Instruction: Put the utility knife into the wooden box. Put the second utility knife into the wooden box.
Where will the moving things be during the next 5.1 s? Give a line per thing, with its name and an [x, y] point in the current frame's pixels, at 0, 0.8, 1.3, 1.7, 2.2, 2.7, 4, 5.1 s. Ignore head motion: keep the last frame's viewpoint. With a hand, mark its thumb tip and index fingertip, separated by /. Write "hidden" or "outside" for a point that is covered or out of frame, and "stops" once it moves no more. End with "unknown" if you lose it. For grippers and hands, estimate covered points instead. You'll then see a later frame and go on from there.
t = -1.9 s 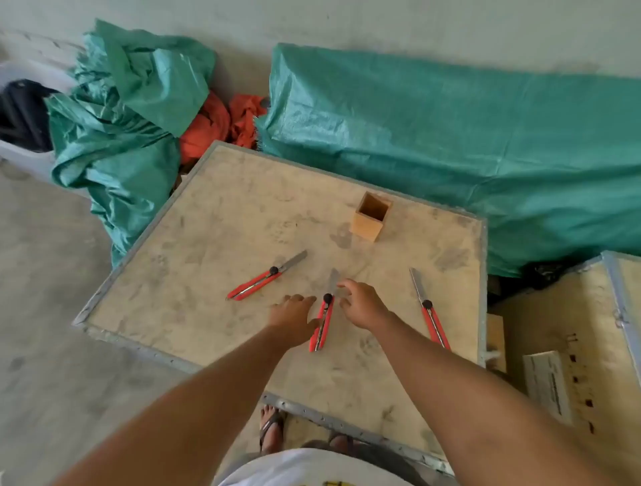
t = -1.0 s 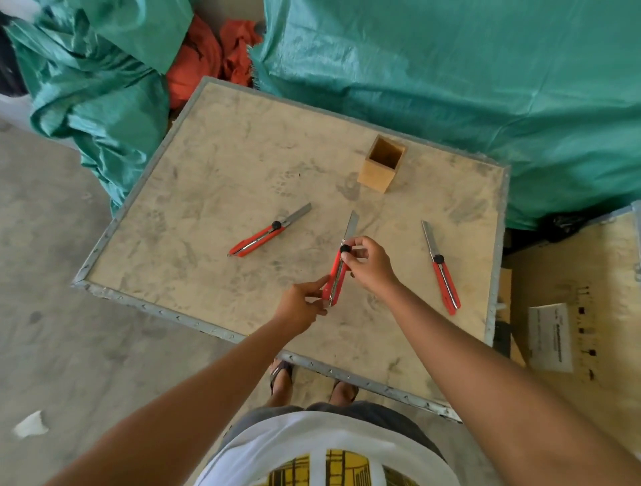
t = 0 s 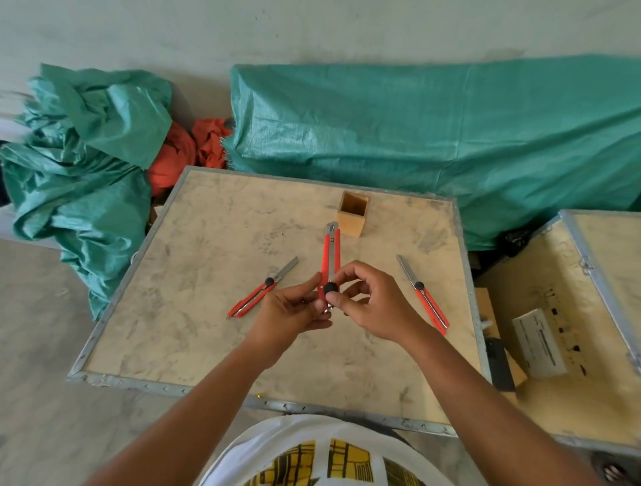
red utility knife: [332, 267] [354, 249] [374, 192] [367, 193] [362, 200] stops
red utility knife: [255, 296] [255, 296] hidden hidden hidden [259, 283] [317, 258] [377, 223]
left hand: [323, 306]/[325, 277] [342, 285]/[344, 260] [354, 211]/[356, 198] [346, 210]/[340, 197] [339, 223]/[332, 214] [260, 290]/[253, 281] [305, 292]/[306, 270] [371, 267]/[373, 237]
right hand: [329, 294]/[331, 281] [359, 256]/[355, 252] [384, 192]/[380, 182] [372, 194]/[368, 184] [367, 209]/[364, 200] [288, 277]/[285, 273] [327, 235]/[323, 227] [373, 246]/[379, 238]

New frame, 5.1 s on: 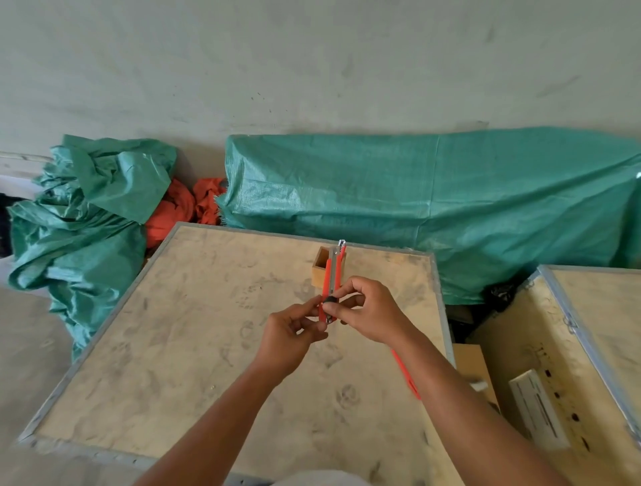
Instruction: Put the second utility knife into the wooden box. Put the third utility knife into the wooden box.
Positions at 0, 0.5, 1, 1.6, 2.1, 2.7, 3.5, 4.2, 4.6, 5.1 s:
red utility knife: [332, 283] [326, 274] [337, 267] [337, 238] [325, 249] stops
red utility knife: [406, 374] [406, 374] [406, 374] [406, 374] [406, 374] [406, 374] [406, 373] [371, 322] [340, 312] [330, 287]
left hand: [324, 327]/[326, 296] [320, 316]/[319, 288] [323, 306]/[328, 278] [325, 264]/[314, 248] [319, 270]/[316, 258] [348, 299]/[342, 289] [387, 327]/[385, 317] [363, 345]/[361, 325] [329, 341]/[334, 318] [315, 323]/[321, 300]
right hand: [326, 305]/[333, 298] [325, 297]/[324, 282] [345, 272]/[341, 264] [342, 246]/[337, 239] [336, 256]/[329, 248] [382, 293]/[377, 286] [396, 351]/[394, 344] [374, 302]/[373, 289] [351, 292]/[344, 280] [332, 311]/[325, 295]

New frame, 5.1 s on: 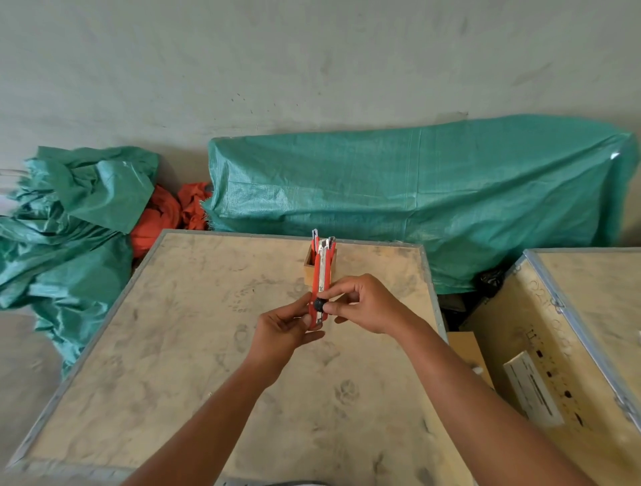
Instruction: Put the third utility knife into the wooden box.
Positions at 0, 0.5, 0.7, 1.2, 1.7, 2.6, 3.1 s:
red utility knife: [322, 284] [319, 277] [322, 277] [327, 273] [334, 264] [326, 250] [328, 245]
left hand: [309, 320]/[314, 298] [307, 314]/[309, 292] [310, 314]/[313, 290] [314, 313]/[316, 288] [315, 297]/[321, 278] [318, 268]/[308, 252] [322, 257]/[313, 243]
right hand: [325, 308]/[317, 292] [319, 301]/[314, 275] [319, 301]/[321, 290] [321, 300]/[331, 292] [341, 263]/[336, 246] [330, 258]/[328, 244] [335, 248]/[335, 236]

